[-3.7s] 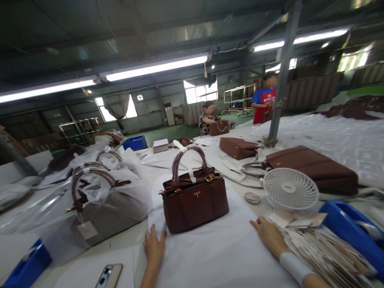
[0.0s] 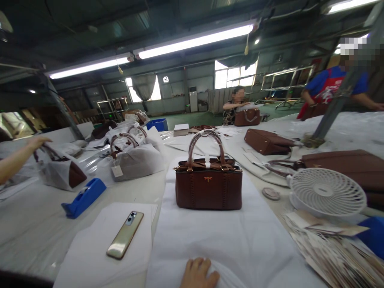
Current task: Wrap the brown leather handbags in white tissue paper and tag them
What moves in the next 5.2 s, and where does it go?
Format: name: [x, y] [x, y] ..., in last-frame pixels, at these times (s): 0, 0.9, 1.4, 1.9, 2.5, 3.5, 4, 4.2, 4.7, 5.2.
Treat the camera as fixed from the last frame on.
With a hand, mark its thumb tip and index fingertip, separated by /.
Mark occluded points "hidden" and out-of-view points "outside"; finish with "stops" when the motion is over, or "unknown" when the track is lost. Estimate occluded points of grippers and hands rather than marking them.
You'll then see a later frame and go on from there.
brown leather handbag: [209, 186] [209, 186] [209, 186] [209, 186] [209, 186] [209, 186] [207, 181] [210, 184] [214, 186] [215, 191]
white tissue paper sheet: [216, 236] [228, 236] [218, 213] [207, 190] [204, 184] [200, 195] [200, 213] [197, 218] [199, 227] [199, 236]

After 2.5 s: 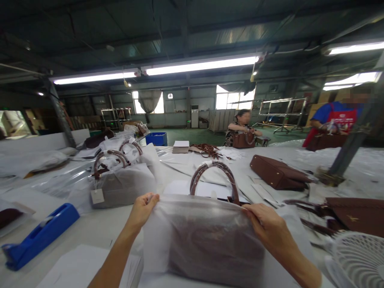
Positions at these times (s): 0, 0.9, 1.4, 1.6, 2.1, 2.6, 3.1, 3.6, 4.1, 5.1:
brown leather handbag: [216, 236] [216, 236] [210, 235] [213, 237] [220, 245] [222, 258] [221, 255] [219, 252] [219, 258] [230, 260]
white tissue paper sheet: [204, 236] [200, 267] outside outside outside outside outside outside outside outside
left hand: [160, 193]/[157, 202] [143, 220]/[140, 228] outside outside outside outside outside outside unknown
right hand: [245, 208]/[241, 208] [260, 243]/[253, 239] [223, 225]/[218, 213] [199, 227]/[209, 222] [201, 244]/[216, 238] [205, 253]/[221, 249] [204, 240]/[219, 238] [204, 246]/[220, 246] [214, 250]/[217, 237] [258, 238]/[256, 242]

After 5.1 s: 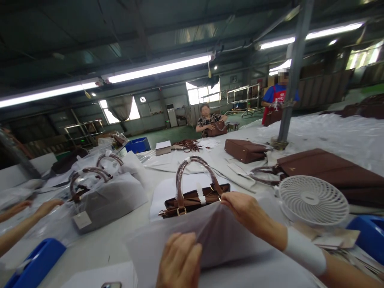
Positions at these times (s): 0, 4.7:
white tissue paper sheet: [207, 240] [209, 220]
left hand: [186, 247]/[194, 241] [210, 211]/[204, 177]

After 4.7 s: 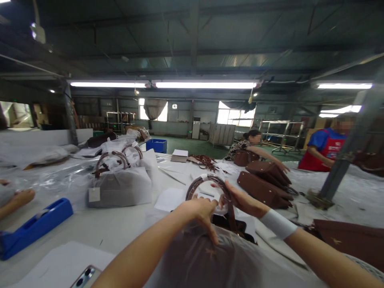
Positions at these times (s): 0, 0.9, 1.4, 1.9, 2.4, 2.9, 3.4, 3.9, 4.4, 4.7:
white tissue paper sheet: [213, 256] [204, 264] [204, 267] [203, 265] [209, 265] [208, 259] [205, 267] [208, 270] [208, 275] [208, 276]
left hand: [219, 247]/[218, 203] [211, 217]/[216, 205] [217, 212]/[212, 206] [208, 210]/[206, 203] [205, 246]/[205, 237] [206, 243]/[204, 229] [204, 229]/[200, 230] [203, 234]/[201, 239] [211, 249]/[209, 248] [202, 257]/[216, 250]

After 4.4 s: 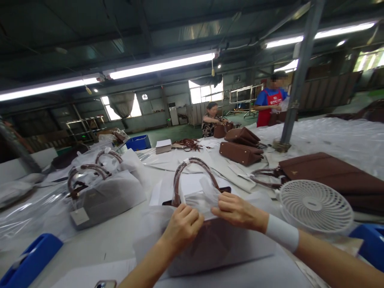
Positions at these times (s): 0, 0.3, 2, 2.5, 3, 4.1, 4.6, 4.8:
white tissue paper sheet: [204, 240] [205, 240] [211, 234] [212, 238] [204, 238] [201, 238] [200, 241] [199, 246]
piece of clear tape: hidden hidden hidden outside hidden [202, 215] [205, 216] [205, 219]
left hand: [202, 219]/[201, 219] [198, 228]/[207, 217] [197, 238]/[211, 225] [196, 239]/[209, 225] [199, 231]/[208, 216] [198, 217]/[201, 204] [201, 217]/[203, 208] [202, 218]/[203, 210]
right hand: [217, 211]/[214, 214] [226, 219]/[214, 215] outside outside outside [200, 215]/[200, 217] [203, 218]/[212, 215] [206, 223]/[212, 219]

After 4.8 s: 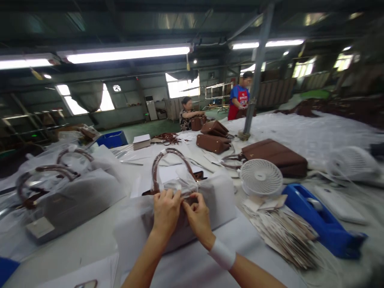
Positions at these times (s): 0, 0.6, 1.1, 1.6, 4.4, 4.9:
white tissue paper sheet: [179, 220] [180, 216] [181, 215] [184, 212] [184, 209] [184, 208]
piece of clear tape: [184, 198] [179, 190] [179, 190] hidden hidden hidden
left hand: [181, 197]/[181, 191] [181, 201]/[177, 193] [179, 203]/[180, 192] [182, 202]/[180, 187] [157, 206]/[158, 209] [166, 209]/[166, 207]
right hand: [184, 201]/[189, 198] [287, 229]/[281, 226] [240, 193]/[243, 191] [241, 201]/[243, 204] unknown

